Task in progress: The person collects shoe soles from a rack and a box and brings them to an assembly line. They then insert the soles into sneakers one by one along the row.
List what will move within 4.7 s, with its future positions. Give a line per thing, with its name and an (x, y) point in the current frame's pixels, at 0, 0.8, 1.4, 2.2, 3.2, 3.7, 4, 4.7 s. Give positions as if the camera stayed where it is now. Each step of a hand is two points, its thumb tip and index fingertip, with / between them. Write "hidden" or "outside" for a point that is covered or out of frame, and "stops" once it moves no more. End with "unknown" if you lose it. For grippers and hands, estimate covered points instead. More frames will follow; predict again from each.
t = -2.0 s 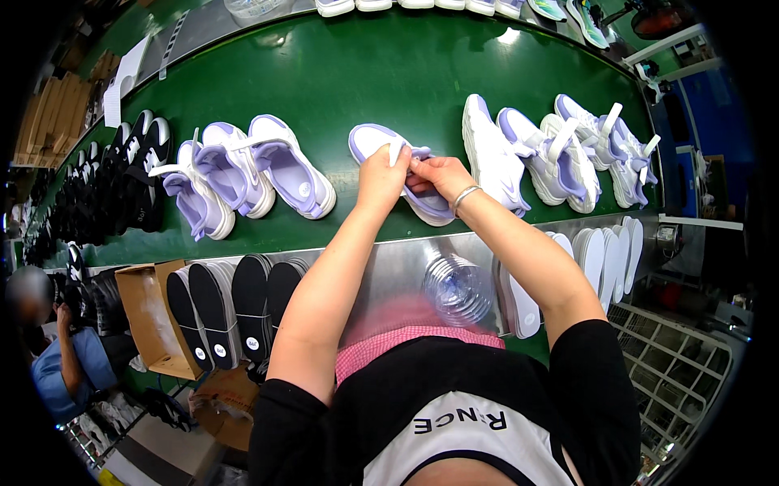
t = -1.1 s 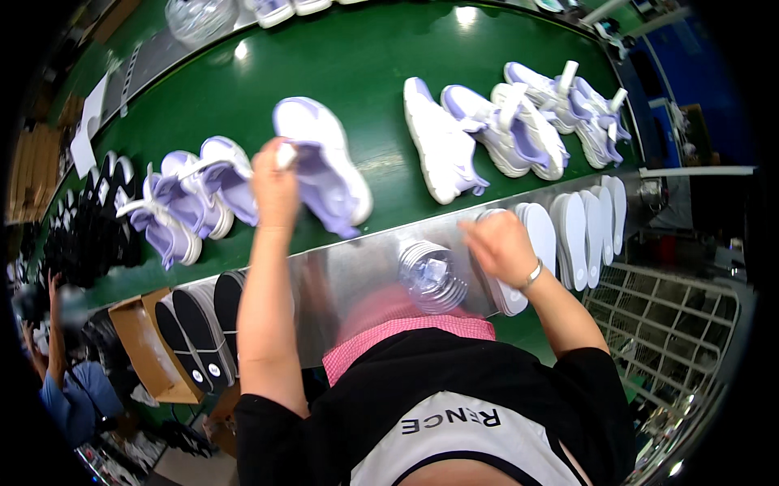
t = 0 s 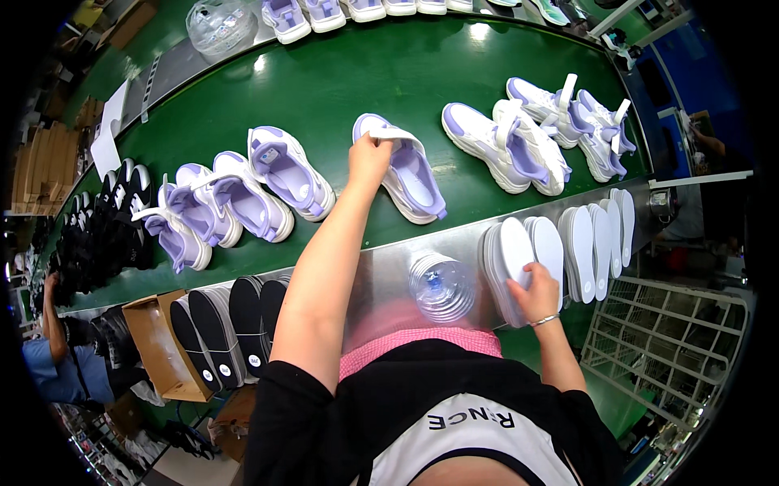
white and lilac sneaker: (400, 169) (396, 175) (395, 177) (394, 176) (369, 180) stops
white and lilac sneaker: hidden hidden (642, 187) (642, 187) (642, 187) (637, 163) (642, 132) (638, 132)
pale lilac insole: (520, 261) (426, 195) (419, 193) (410, 191) (385, 198) stops
pale lilac insole: (549, 253) (549, 253) (549, 253) (549, 253) (549, 253) (549, 253) (549, 253) (566, 248)
left hand: (390, 132)/(385, 137) (399, 167)/(388, 150) (391, 179)/(384, 155) (391, 178)/(387, 157) (493, 262)/(493, 217) (503, 261)/(495, 221) (512, 256)/(503, 217) (500, 138)/(480, 119)
right hand: (512, 284)/(527, 272) (445, 215)/(453, 200) (415, 199)/(411, 197) (430, 231)/(423, 221) (648, 227)/(660, 228) (644, 195)/(648, 194) (636, 147)/(639, 144) (558, 276)/(571, 265)

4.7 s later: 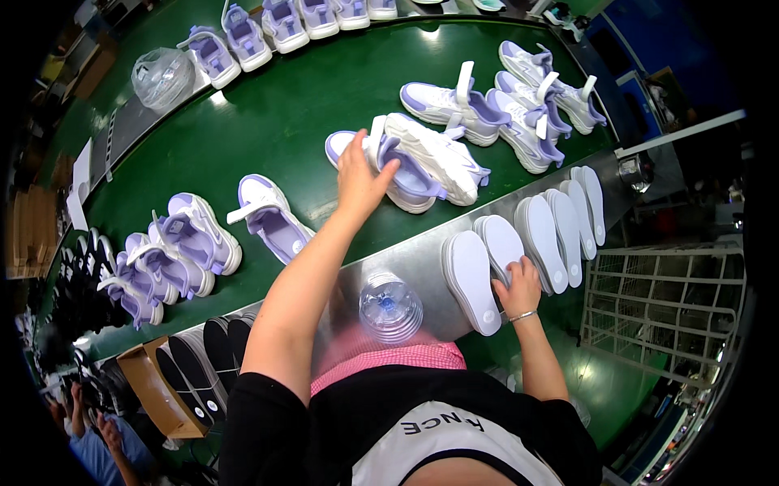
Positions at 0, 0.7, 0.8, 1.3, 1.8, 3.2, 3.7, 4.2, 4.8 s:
white and lilac sneaker: (385, 171) (365, 194) (364, 195) (358, 194) (363, 194) (291, 179) stops
white and lilac sneaker: (435, 158) (435, 158) (435, 158) (435, 158) (435, 158) (435, 158) (380, 164) (390, 173) (388, 173)
white and lilac sneaker: (454, 111) (454, 111) (454, 111) (454, 111) (454, 111) (442, 103) (428, 142) stops
pale lilac insole: (504, 252) (438, 234) (404, 213) (375, 197) hidden (297, 193) stops
pale lilac insole: (475, 282) (475, 282) (475, 282) (475, 282) (475, 282) (475, 282) (475, 282) (507, 252) (405, 175)
left hand: (389, 157)/(366, 142) (356, 160)/(351, 168) (357, 163)/(350, 167) (353, 170)/(343, 176) (354, 170)/(344, 177) (358, 206)/(356, 200) (380, 140)/(372, 139) (377, 143)/(380, 145) (391, 153)/(385, 151)
right hand: (500, 282)/(512, 268) (436, 224)/(437, 232) (399, 210)/(409, 208) (394, 213)/(395, 210) (391, 209)/(387, 206) (456, 132)/(456, 121) (475, 211)/(484, 185) (502, 279)/(516, 259) (415, 189)/(416, 187)

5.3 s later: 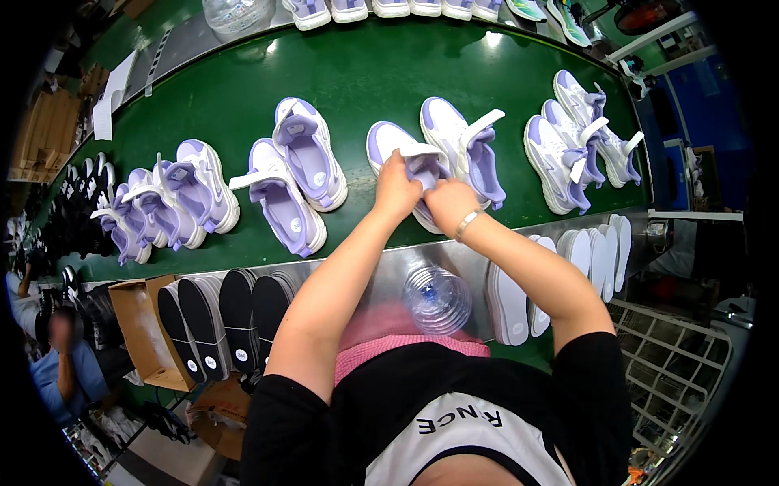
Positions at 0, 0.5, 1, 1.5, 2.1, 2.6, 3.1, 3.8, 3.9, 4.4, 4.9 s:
white and lilac sneaker: (413, 174) (411, 177) (411, 174) (412, 185) (365, 154) stops
white and lilac sneaker: (461, 152) (461, 152) (461, 152) (461, 152) (461, 152) (463, 172) (453, 176) (448, 174) (451, 174) stops
pale lilac insole: (427, 182) (430, 184) (433, 186) (412, 181) (374, 171) stops
pale lilac insole: (536, 279) (536, 279) (536, 279) (536, 279) (536, 279) (539, 268) (501, 229) (459, 186) (460, 186) stops
left hand: (413, 176)/(412, 154) (407, 183)/(408, 158) (418, 166)/(406, 154) (405, 147)/(411, 162) (447, 164)/(449, 139) (470, 174)/(456, 137) (461, 146)/(445, 145) (455, 152)/(445, 151) stops
right hand: (436, 202)/(434, 197) (423, 199)/(421, 193) (445, 226)/(440, 219) (424, 174)/(419, 163) (469, 314)/(460, 300) (541, 297)/(561, 284) (520, 232)/(518, 239) (481, 207)/(481, 205) (471, 197)/(471, 197) (467, 188)/(463, 183) (484, 226)/(481, 222)

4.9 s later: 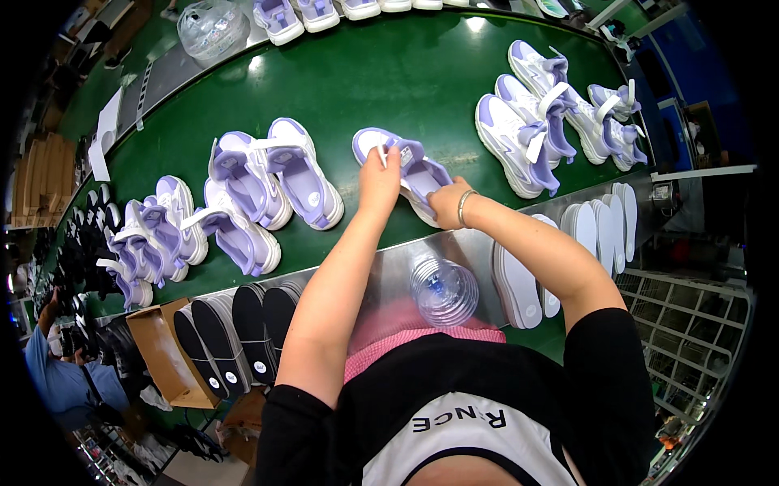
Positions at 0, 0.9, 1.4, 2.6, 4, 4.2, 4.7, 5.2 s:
white and lilac sneaker: (404, 176) (415, 178) (349, 164) stops
white and lilac sneaker: (515, 146) (515, 146) (515, 146) (449, 169) (443, 169) stops
white and lilac sneaker: (534, 118) (534, 118) (533, 116) (490, 144) stops
pale lilac insole: (424, 186) (439, 208) hidden (358, 178) stops
pale lilac insole: (521, 288) (521, 288) (521, 288) (547, 237) hidden hidden (465, 183) hidden
left hand: (397, 150)/(387, 152) (418, 188)/(411, 185) (386, 179)/(380, 162) (453, 142)/(445, 140) (458, 166)/(440, 144) (459, 165)/(439, 141) (460, 161)/(439, 144) (451, 168)/(437, 141)
right hand: (442, 220)/(441, 215) (474, 280)/(474, 276) (542, 164)/(550, 148) (548, 267)/(554, 258) (452, 187)/(448, 181) (446, 189)/(439, 178) (482, 220)/(472, 211) (459, 190)/(455, 191)

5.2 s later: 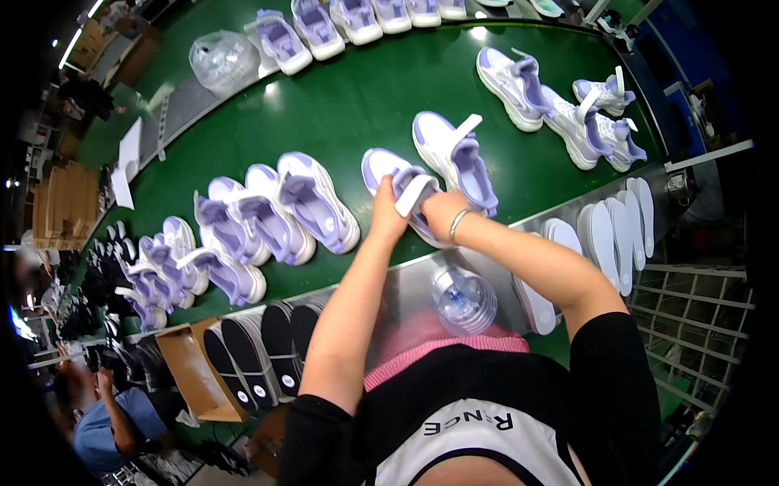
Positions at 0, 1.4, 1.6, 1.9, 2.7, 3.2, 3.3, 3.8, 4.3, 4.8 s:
white and lilac sneaker: (409, 197) (404, 194) (389, 185) (367, 182) stops
white and lilac sneaker: (454, 164) (454, 164) (454, 164) (454, 164) (459, 178) (465, 182) (466, 181) (463, 179) (461, 181) (462, 186)
pale lilac insole: hidden (421, 218) (403, 212) (395, 208) (376, 197) stops
pale lilac insole: hidden hidden (579, 256) (581, 249) (501, 201) (496, 198) (499, 195) (491, 192) (484, 190) (481, 201)
left hand: (414, 196)/(398, 170) (398, 184)/(398, 178) (372, 178)/(371, 167) (432, 147)/(414, 120) (459, 154)/(449, 156) (467, 158)/(458, 158) (471, 156)/(461, 155) (459, 154)/(450, 159) (454, 156)/(445, 159) (440, 184)/(432, 178)
right hand: (423, 218)/(422, 218) (532, 228)/(529, 213) (576, 267)/(583, 252) (574, 273)/(590, 260) (507, 212)/(514, 210) (524, 218)/(523, 191) (525, 211)/(527, 192) (488, 199)/(485, 198) (504, 222)/(497, 210) (534, 122)/(526, 113)

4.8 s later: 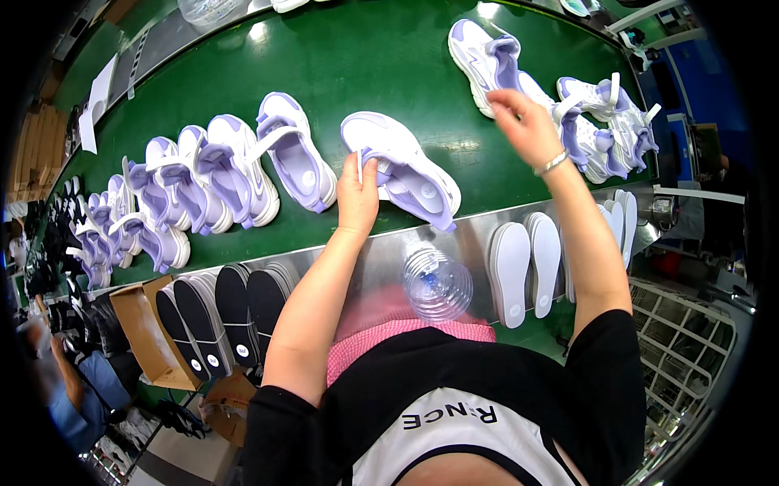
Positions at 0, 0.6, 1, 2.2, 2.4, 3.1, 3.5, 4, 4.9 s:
white and lilac sneaker: (400, 169) (388, 155) (392, 156) (392, 156) (384, 156) (336, 128) stops
white and lilac sneaker: (484, 68) (484, 68) (484, 68) (484, 68) (484, 68) (447, 133) (445, 131) (444, 145) (445, 139)
pale lilac insole: (416, 190) hidden hidden (408, 171) (394, 163) (345, 140) stops
pale lilac insole: (512, 273) (512, 273) (512, 273) (512, 273) (512, 273) (512, 273) (527, 255) (473, 162) hidden
left hand: (372, 164)/(367, 156) (384, 167)/(363, 148) (381, 173)/(368, 153) (393, 140)/(384, 131) (366, 127)/(361, 111) (452, 148)/(418, 122) (450, 99)/(440, 98) (453, 108)/(440, 109) (461, 137)/(446, 111)
right hand: (496, 110)/(489, 98) (398, 184)/(396, 182) (392, 184)/(396, 180) (434, 215)/(429, 208) (415, 195)/(407, 170) (513, 238)/(527, 216) (520, 275)/(542, 259) (500, 189)/(497, 186) (462, 158)/(458, 158)

